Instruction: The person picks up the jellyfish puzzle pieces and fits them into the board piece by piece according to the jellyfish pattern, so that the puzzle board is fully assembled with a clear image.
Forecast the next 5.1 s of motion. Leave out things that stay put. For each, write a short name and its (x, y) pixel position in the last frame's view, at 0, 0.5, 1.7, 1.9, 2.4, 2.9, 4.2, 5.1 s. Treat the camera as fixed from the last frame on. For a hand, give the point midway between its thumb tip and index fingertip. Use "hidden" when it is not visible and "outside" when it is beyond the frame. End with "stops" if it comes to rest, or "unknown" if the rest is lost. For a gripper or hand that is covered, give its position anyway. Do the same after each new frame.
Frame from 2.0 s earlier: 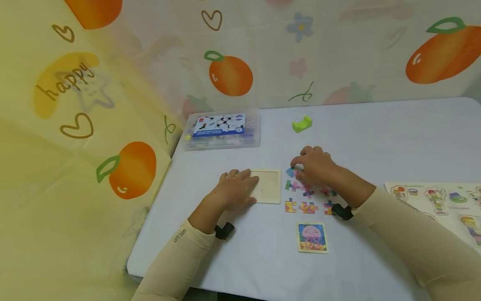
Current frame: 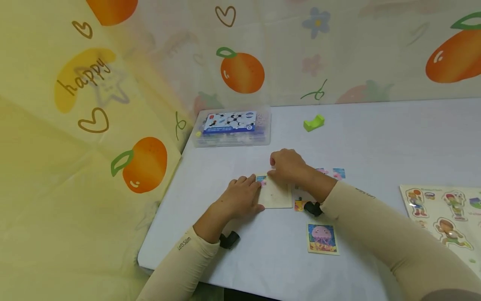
pink jellyfish face puzzle piece: (322, 171) (317, 173) (275, 179) stops
blue corner puzzle piece with pink edge: (339, 173) (339, 173) (339, 173) (339, 173) (339, 173) (339, 172) (287, 177) (288, 178)
left hand: (258, 195) (261, 194) (265, 191) (266, 192) (265, 192) (266, 192) (276, 192) (277, 192)
right hand: (267, 170) (312, 172) (272, 177) (272, 177) (291, 168) (332, 172) (282, 176) (301, 186)

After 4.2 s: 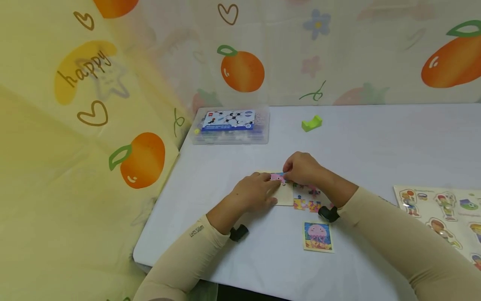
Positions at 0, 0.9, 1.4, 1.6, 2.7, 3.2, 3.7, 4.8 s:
green and pink edge puzzle piece: (298, 186) (300, 183) (291, 181) (281, 185) (265, 182) (265, 183) (265, 185) hidden
pink tentacle center puzzle piece: (314, 191) hidden hidden hidden hidden hidden (315, 191) (275, 186)
left hand: (274, 191) (275, 191) (259, 186) (259, 186) (256, 180) (256, 180) (258, 180) (265, 182)
right hand: (280, 175) (298, 185) (289, 182) (279, 185) (264, 181) (264, 182) (300, 184) (273, 182)

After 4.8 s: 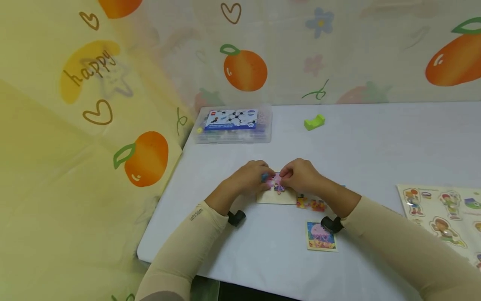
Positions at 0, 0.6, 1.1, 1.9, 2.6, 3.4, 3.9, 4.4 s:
blue and pink edge puzzle piece: hidden hidden hidden hidden (340, 189) (290, 185) stops
right hand: (276, 181) (272, 180) (272, 180) (287, 172) (333, 190) (286, 182) (286, 179) (293, 185)

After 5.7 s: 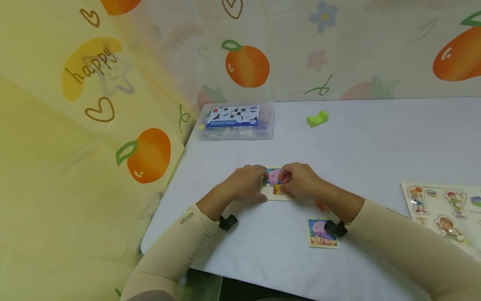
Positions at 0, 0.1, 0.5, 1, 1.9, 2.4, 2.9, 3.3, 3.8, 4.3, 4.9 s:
yellow and orange corner puzzle piece: (279, 190) (273, 191) (268, 191) (267, 191) (268, 191) (268, 191) hidden hidden hidden hidden hidden
orange and pink edge puzzle piece: (322, 206) hidden hidden hidden (323, 204) (308, 194) (279, 191) (278, 192) (283, 193) stops
left hand: (263, 188) (262, 189) (262, 187) (261, 187) (269, 192) (268, 193) (264, 195) (263, 196) (264, 197) (276, 195) (279, 195)
right hand: (276, 184) (270, 186) (266, 185) (266, 183) (318, 205) (303, 188) (274, 183) (273, 184) (280, 181) (331, 202) (335, 203)

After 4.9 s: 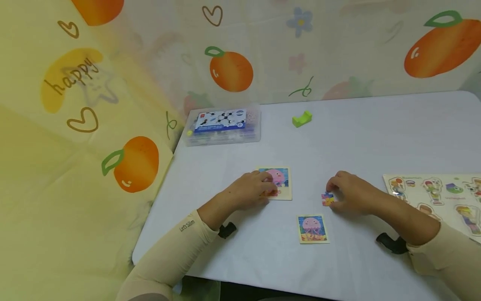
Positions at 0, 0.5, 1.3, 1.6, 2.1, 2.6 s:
orange and blue corner puzzle piece: (328, 199) (294, 190) (283, 192) stops
right hand: (322, 199) (290, 191) (282, 192) (281, 186) (280, 181) (281, 180)

